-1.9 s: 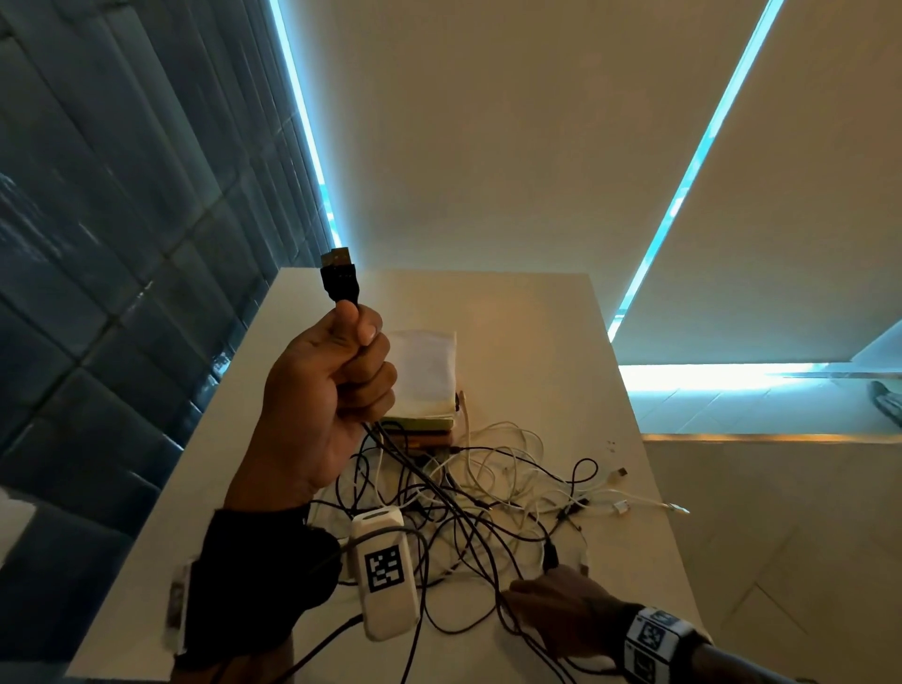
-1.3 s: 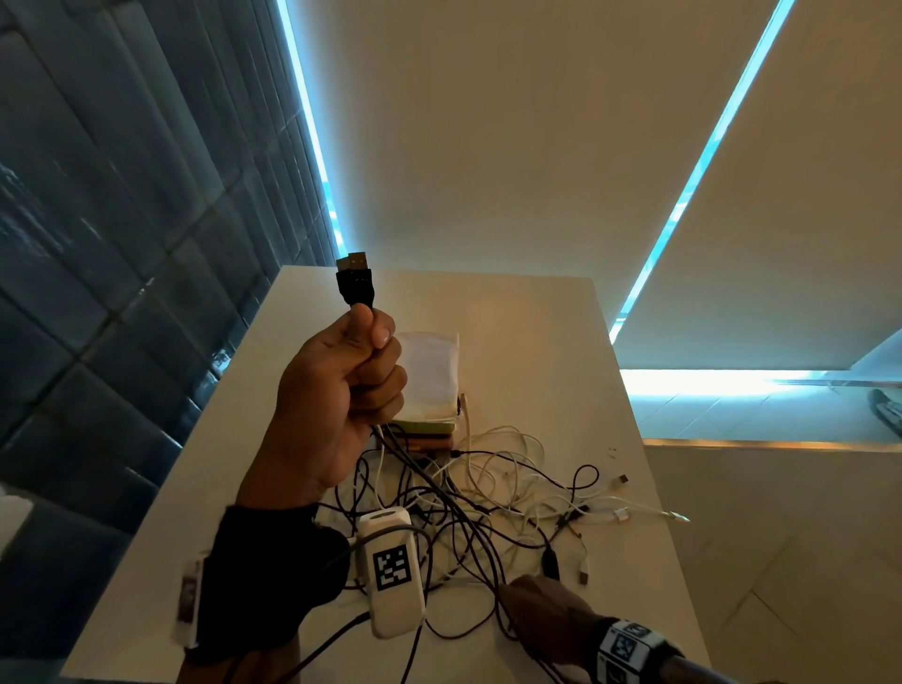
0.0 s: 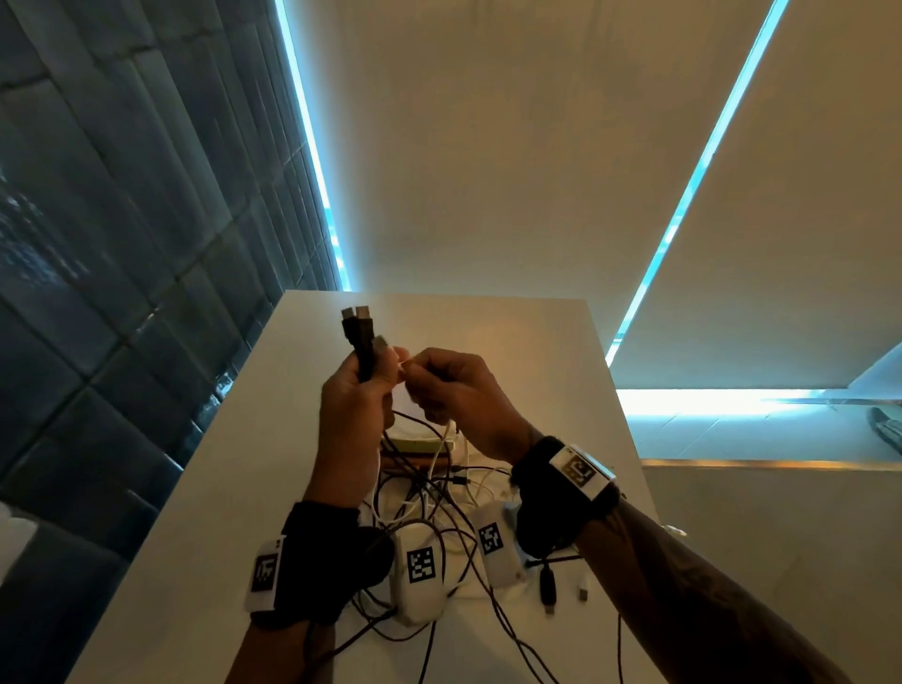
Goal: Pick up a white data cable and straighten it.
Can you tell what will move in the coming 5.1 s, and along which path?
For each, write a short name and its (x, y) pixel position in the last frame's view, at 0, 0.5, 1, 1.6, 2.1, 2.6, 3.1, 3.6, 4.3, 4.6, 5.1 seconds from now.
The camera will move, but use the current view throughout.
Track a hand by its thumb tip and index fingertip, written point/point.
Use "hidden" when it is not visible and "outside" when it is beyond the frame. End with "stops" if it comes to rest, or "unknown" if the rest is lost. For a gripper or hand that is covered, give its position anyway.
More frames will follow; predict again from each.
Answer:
bunch of black data cables: (404, 465) (373, 436) (335, 458) (330, 451) (327, 473) (300, 479) (319, 449) (310, 464) (314, 448) (327, 444) (292, 460)
white data cable: (402, 368) (378, 385) (358, 412) (328, 416) (346, 433) (281, 413) (317, 400) (329, 425) (290, 368) (332, 406) (324, 421)
left hand: (384, 346)/(403, 351) (319, 323)/(341, 346) (263, 309)/(282, 331) (255, 317)/(275, 340) (243, 327)/(260, 349) (253, 352)/(280, 367) (251, 321)/(262, 337) (245, 323)/(256, 345) (247, 333)/(279, 340) (269, 321)/(285, 344) (231, 326)/(243, 353)
right hand: (413, 368)/(406, 388) (400, 389)/(402, 419) (420, 424)/(412, 441) (350, 419)/(343, 433) (375, 445)/(368, 459) (345, 365)/(336, 373) (332, 406)/(327, 432) (362, 433)/(361, 455) (323, 383)/(312, 397) (356, 422)/(348, 439) (380, 448)/(377, 463)

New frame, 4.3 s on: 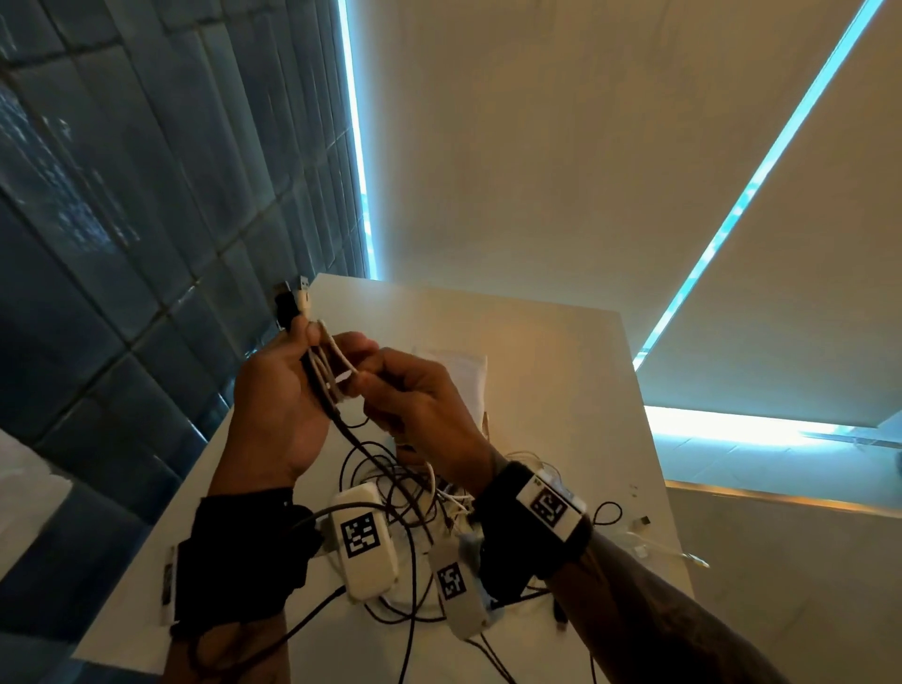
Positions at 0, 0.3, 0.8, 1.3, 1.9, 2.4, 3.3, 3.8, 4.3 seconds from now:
bunch of black data cables: (355, 441) (372, 441) (336, 454) (335, 443) (346, 446) (312, 450) (324, 441) (310, 450) (330, 434)
white data cable: (338, 358) (375, 401) (362, 414) (341, 308) (349, 398) (313, 362) (326, 353) (321, 362) (307, 363)
left hand: (299, 319)/(330, 329) (324, 309)/(340, 336) (287, 311)/(299, 341) (290, 315)/(314, 325) (281, 297)/(296, 329) (260, 303)/(274, 333) (258, 295)/(271, 320) (269, 314)/(278, 339) (257, 304)/(279, 316)
right hand: (369, 377)/(357, 390) (394, 419)/(386, 435) (410, 445)/(404, 459) (378, 326)/(366, 341) (376, 418)/(369, 436) (396, 421)/(389, 437) (370, 416)/(364, 441) (406, 412)/(399, 428) (332, 377)/(327, 398)

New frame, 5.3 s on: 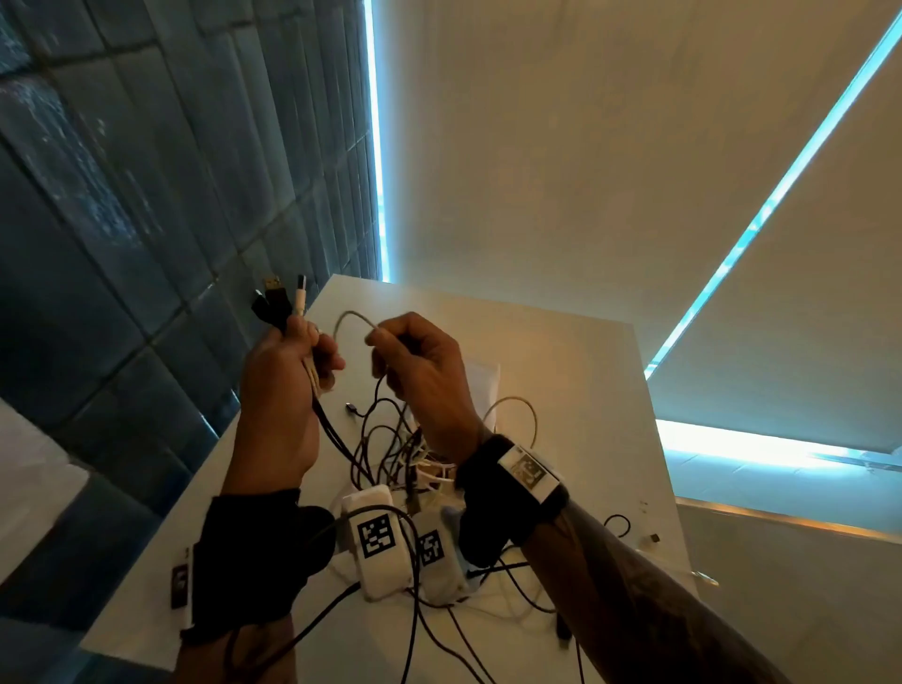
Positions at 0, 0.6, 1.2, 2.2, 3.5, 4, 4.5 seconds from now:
bunch of black data cables: (338, 444) (349, 432) (321, 441) (351, 431) (345, 434) (318, 438) (328, 449)
white data cable: (350, 315) (349, 343) (318, 347) (364, 350) (334, 363) (324, 340) (332, 332)
left hand: (298, 316)/(319, 331) (289, 299)/(308, 325) (274, 302)/(291, 331) (307, 307)/(319, 334) (287, 314)/(304, 310) (255, 293)/(263, 321) (301, 322)/(319, 342)
right hand: (381, 334)/(372, 343) (379, 413)/(372, 430) (405, 420)/(400, 434) (385, 405)/(386, 436) (365, 392)/(356, 414) (395, 445)/(391, 469) (397, 345)/(391, 353)

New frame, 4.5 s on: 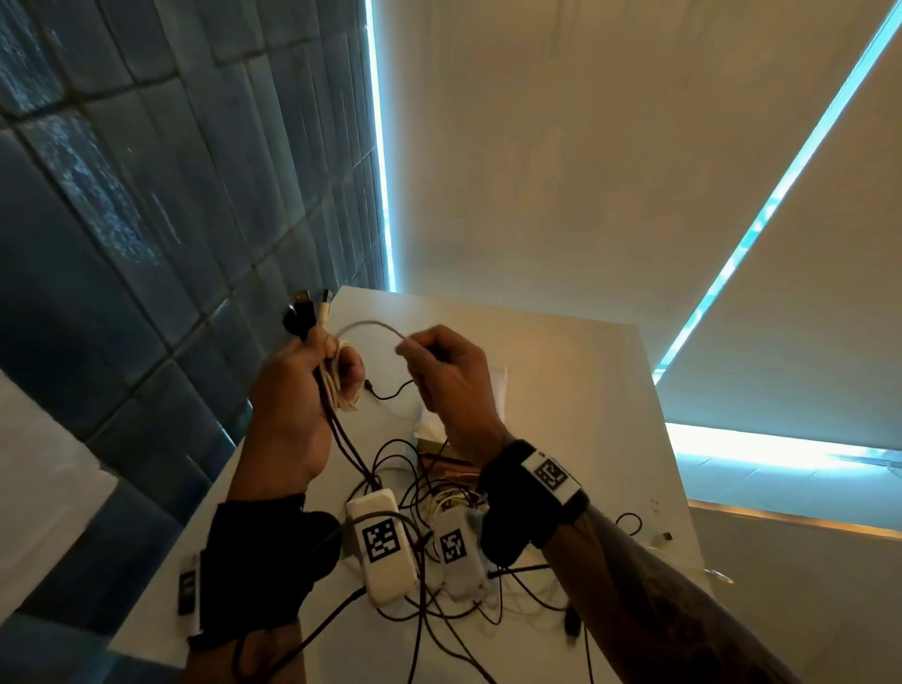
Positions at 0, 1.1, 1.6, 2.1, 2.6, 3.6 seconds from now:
bunch of black data cables: (345, 446) hidden hidden hidden (482, 442) hidden
white data cable: (347, 336) hidden hidden hidden (509, 409) hidden

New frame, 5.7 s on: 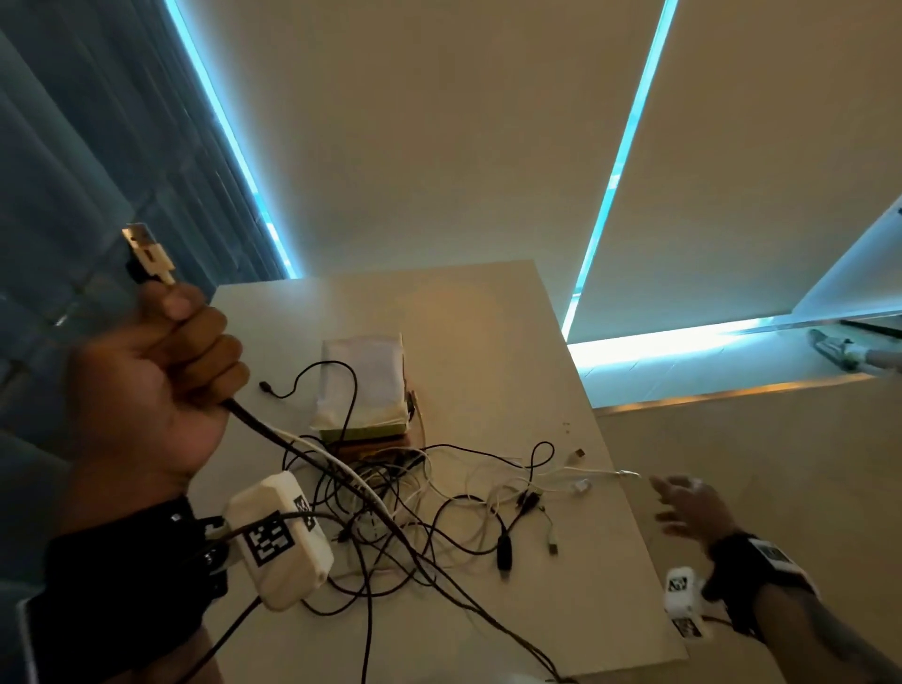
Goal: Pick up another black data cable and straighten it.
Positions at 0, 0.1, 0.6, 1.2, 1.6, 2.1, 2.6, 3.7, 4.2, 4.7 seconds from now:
bunch of black data cables: (282, 443) (282, 447) (312, 442) (351, 441) (350, 444) (330, 425) (284, 440) (256, 420) (363, 461) (430, 540)
white data cable: (338, 465) (335, 467) (350, 456) (369, 463) (376, 452) (370, 458) (326, 451) (255, 410) (362, 453) (437, 539)
white data cable: (585, 471) (585, 471) (563, 444) (392, 395) (352, 345) (321, 376) (316, 405) (231, 402) (366, 455) (439, 549)
left hand: (208, 310)/(242, 322) (221, 305)/(249, 314) (237, 297)/(242, 323) (364, 317)/(376, 341) (343, 311)/(361, 334) (254, 281)/(287, 325) (196, 276)/(230, 305) (28, 256)/(34, 304) (173, 320)/(168, 340) (390, 382)/(394, 403)
right hand: (648, 480)/(658, 486) (633, 462)/(650, 457) (604, 411)/(603, 400) (374, 315)/(376, 328) (366, 338)/(370, 365) (348, 381)/(346, 404) (373, 424)/(373, 442) (350, 404)/(357, 464) (593, 569)/(628, 597) (524, 575)/(518, 575)

